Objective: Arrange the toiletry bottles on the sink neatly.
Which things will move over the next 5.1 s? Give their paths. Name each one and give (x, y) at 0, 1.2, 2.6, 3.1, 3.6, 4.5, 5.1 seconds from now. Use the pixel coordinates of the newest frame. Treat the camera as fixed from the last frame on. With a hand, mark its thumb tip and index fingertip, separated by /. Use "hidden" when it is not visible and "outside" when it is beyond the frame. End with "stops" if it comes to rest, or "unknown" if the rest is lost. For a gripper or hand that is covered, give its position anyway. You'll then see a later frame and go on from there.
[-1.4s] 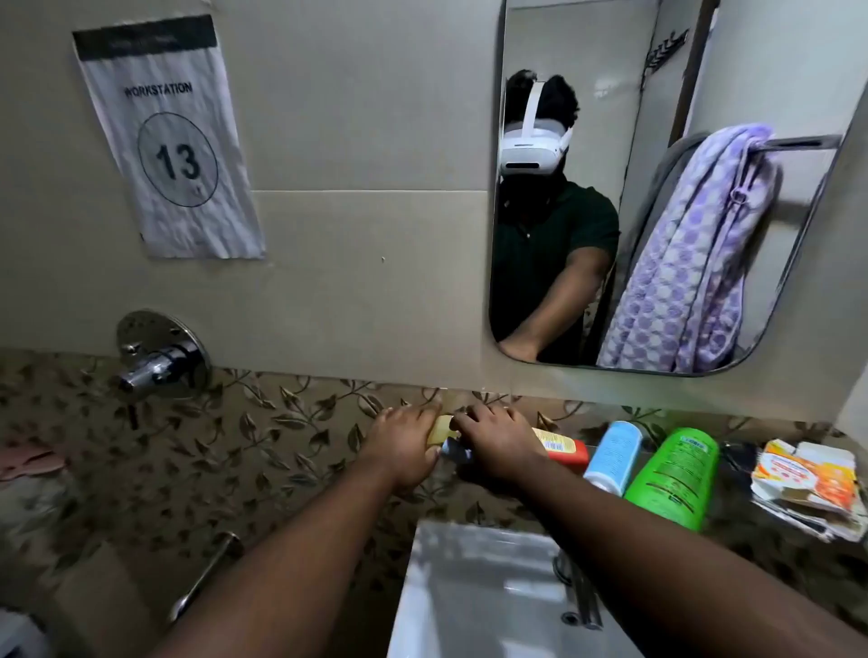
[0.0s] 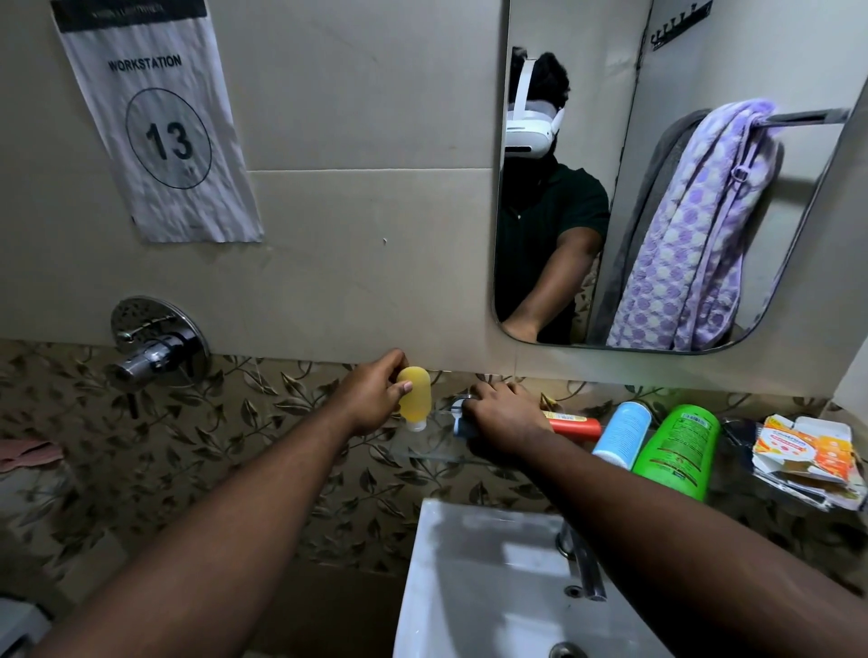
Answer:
small grey-blue squeeze bottle: (461, 415) (453, 405) (462, 402) (458, 399) (459, 398) (469, 397) (459, 398)
red shampoo bottle: (567, 426) (567, 426) (567, 426) (567, 426) (567, 426) (523, 404) (554, 363)
left hand: (411, 381)/(404, 379) (410, 384)/(413, 370) (436, 376)/(419, 380) (409, 382)/(428, 368) (420, 389)/(426, 354) (466, 395)/(467, 365) (548, 428)/(540, 381)
right hand: (470, 440)/(465, 407) (459, 424)/(463, 403) (457, 396)/(449, 372) (470, 388)/(451, 373) (487, 400)/(475, 378) (540, 419)/(528, 402) (528, 380)/(543, 366)

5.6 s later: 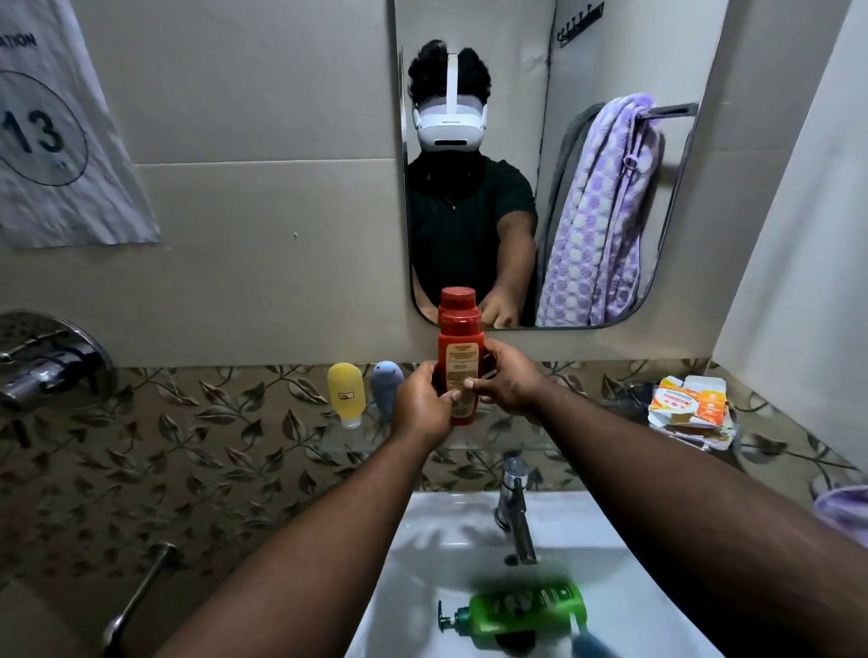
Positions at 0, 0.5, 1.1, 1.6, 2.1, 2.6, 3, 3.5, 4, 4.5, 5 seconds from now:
light blue pump bottle: (591, 646) (591, 646) (591, 646) (591, 646) outside (547, 643) (559, 497) (551, 367) (534, 366) stops
left hand: (458, 392)/(450, 369) (452, 391)/(448, 365) (439, 404)/(442, 396) (470, 622)/(469, 609) outside/(474, 648) outside (547, 543)/(555, 524) (542, 412)/(531, 380) (524, 406)/(512, 362) (516, 407)/(510, 382) (515, 414)/(494, 377)
right hand: (468, 388)/(464, 353) (461, 405)/(464, 369) (490, 420)/(490, 404) (482, 576)/(504, 577) outside outside/(554, 656) (557, 505)/(543, 475) (525, 390)/(539, 363) (532, 415)/(528, 381) (523, 421)/(532, 389) (513, 422)/(532, 391)

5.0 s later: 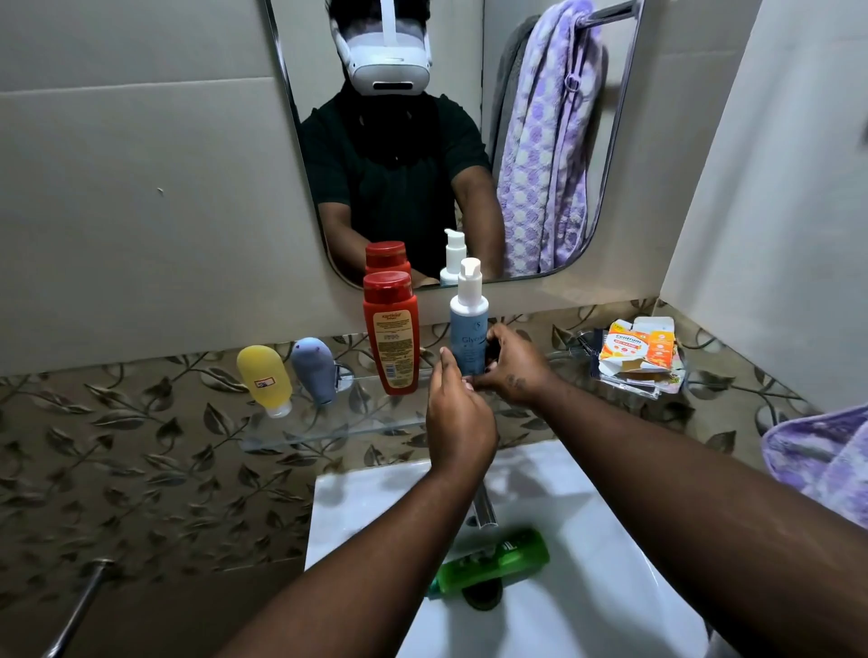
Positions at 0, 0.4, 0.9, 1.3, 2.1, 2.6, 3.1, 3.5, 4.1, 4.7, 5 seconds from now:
green pump bottle: (491, 564) (491, 564) (497, 561) (504, 578) (536, 638) (569, 455) (552, 302) (531, 306) stops
left hand: (462, 380)/(436, 341) (466, 508)/(471, 499) (459, 595)/(452, 552) (451, 638)/(452, 594) (482, 575)/(486, 563) (542, 360)/(608, 327) (531, 385)/(523, 340) (516, 385)/(508, 336) (527, 390)/(514, 344) (557, 401)/(549, 366) (611, 356)/(578, 339)
right hand: (461, 388)/(479, 351) (448, 389)/(474, 354) (525, 421)/(538, 410) (568, 511)/(573, 498) (542, 643)/(501, 588) (567, 462)/(554, 413) (538, 314)/(556, 267) (528, 317)/(530, 281) (540, 339)/(537, 292) (676, 346)/(656, 327) (675, 355)/(679, 334)

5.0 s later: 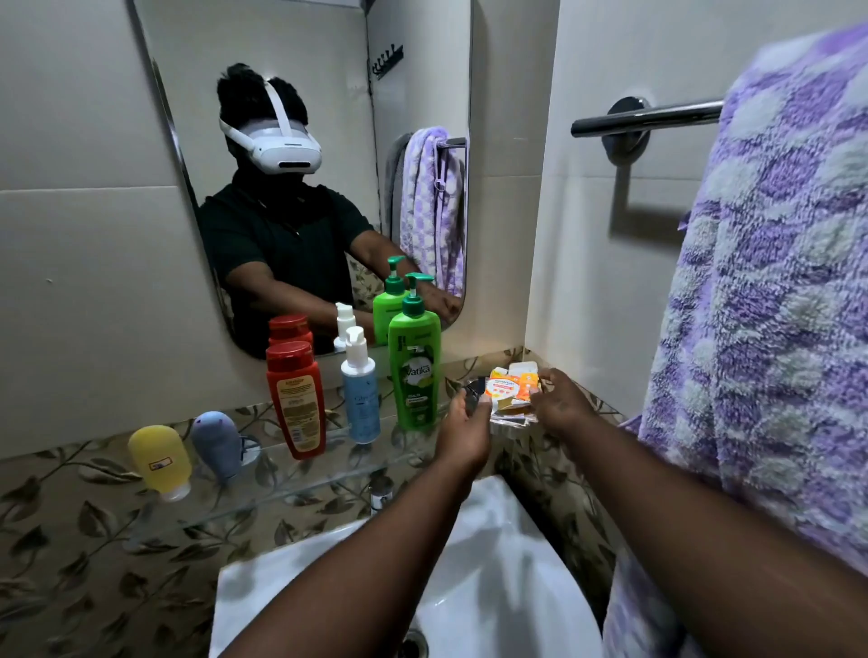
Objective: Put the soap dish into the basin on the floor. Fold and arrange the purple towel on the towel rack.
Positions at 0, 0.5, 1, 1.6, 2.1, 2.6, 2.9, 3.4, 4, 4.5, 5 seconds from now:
soap dish with orange soap cartons: (513, 392) (517, 392) (482, 400) outside outside outside outside outside hidden hidden hidden
purple patterned towel: (759, 332) (759, 332) (759, 332) (759, 332) (759, 332) (759, 332) (759, 332) (759, 332) (759, 332) (759, 332) (765, 453)
left hand: (486, 397)/(463, 386) (506, 412)/(508, 408) (468, 452)/(457, 424) outside outside outside outside outside outside (430, 497)/(406, 417) (775, 264)/(750, 174)
right hand: (535, 391)/(538, 374) (535, 412)/(525, 408) (499, 431)/(501, 410) outside outside outside outside outside outside (449, 468)/(491, 368) (786, 221)/outside

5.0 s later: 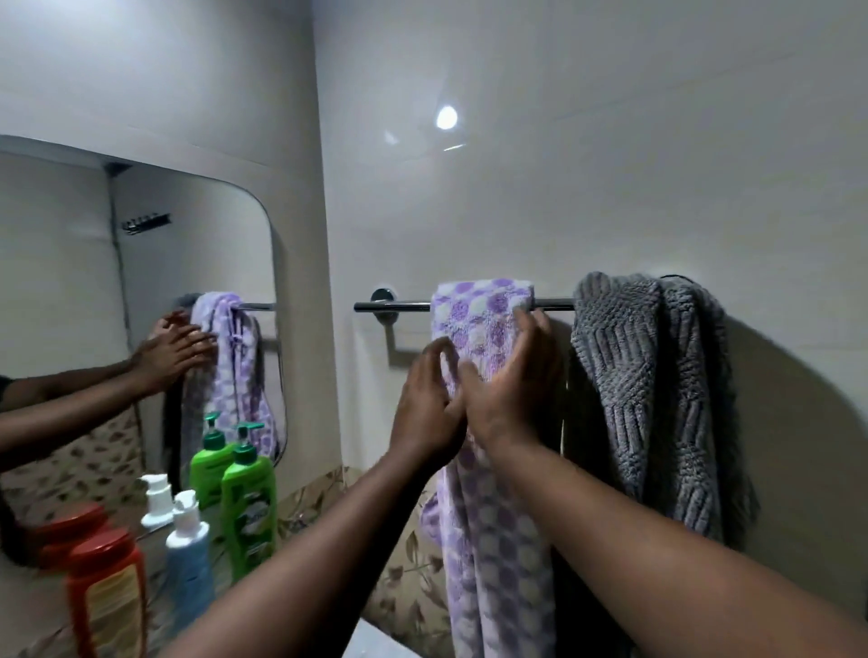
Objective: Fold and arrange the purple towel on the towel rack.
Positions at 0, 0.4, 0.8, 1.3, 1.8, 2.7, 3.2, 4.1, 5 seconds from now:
purple patterned towel: (491, 468) (497, 467) (490, 466) (499, 463) (517, 476) (590, 497) (605, 513) (570, 536) (562, 543)
left hand: (468, 380)/(448, 341) (482, 402)/(473, 376) (485, 493)/(483, 488) (505, 383)/(492, 353) (524, 417)/(506, 391) (487, 343)/(503, 298) (482, 342)/(502, 335) (588, 308)/(555, 358) (594, 349)/(544, 366)
right hand: (465, 363)/(514, 319) (453, 358)/(493, 352) (470, 395)/(479, 404) (510, 482)/(514, 491) (531, 372)/(532, 365) (690, 286)/(686, 318) (715, 292)/(730, 339) (598, 405)/(594, 400) (601, 375)/(591, 383)

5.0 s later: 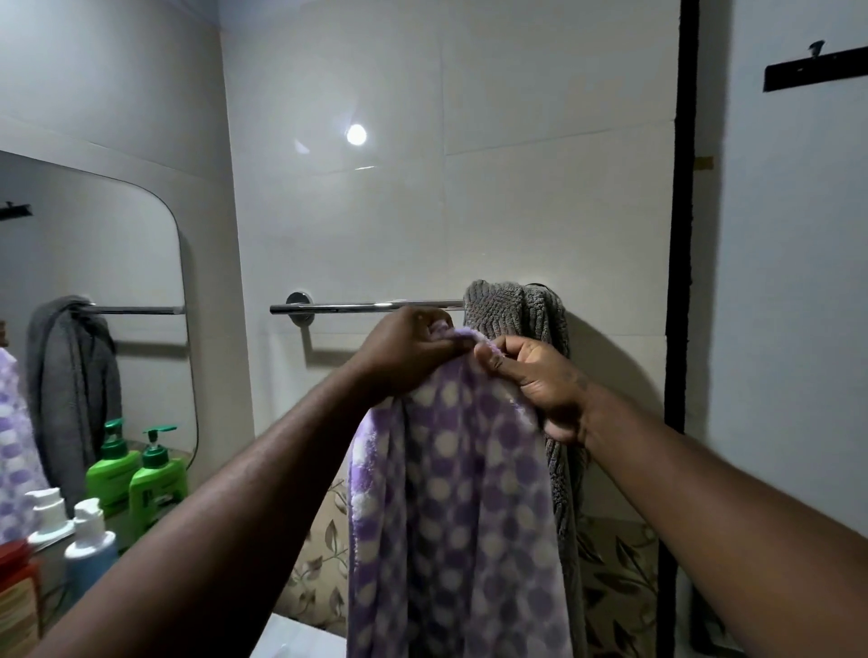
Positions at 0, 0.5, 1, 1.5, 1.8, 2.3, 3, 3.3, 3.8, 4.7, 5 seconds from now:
purple patterned towel: (458, 499) (473, 499) (479, 491) (467, 483) (475, 490) (469, 493) (477, 483) (461, 476) (472, 484) (491, 498) (474, 489)
left hand: (472, 337)/(436, 351) (509, 349)/(488, 359) (461, 329)/(443, 314) (448, 311)/(445, 313) (471, 349)/(464, 330) (494, 374)/(474, 371) (465, 347)/(463, 331) (432, 315)/(424, 309) (451, 339)/(453, 341) (482, 374)/(471, 372) (473, 345)/(468, 351)
right hand: (475, 355)/(471, 362) (468, 335)/(478, 349) (500, 347)/(505, 357) (504, 359)/(506, 367) (481, 330)/(488, 334) (487, 332)/(490, 338) (472, 348)/(478, 343) (494, 376)/(488, 397) (511, 360)/(509, 372) (487, 354)/(495, 351) (500, 357)/(504, 363)

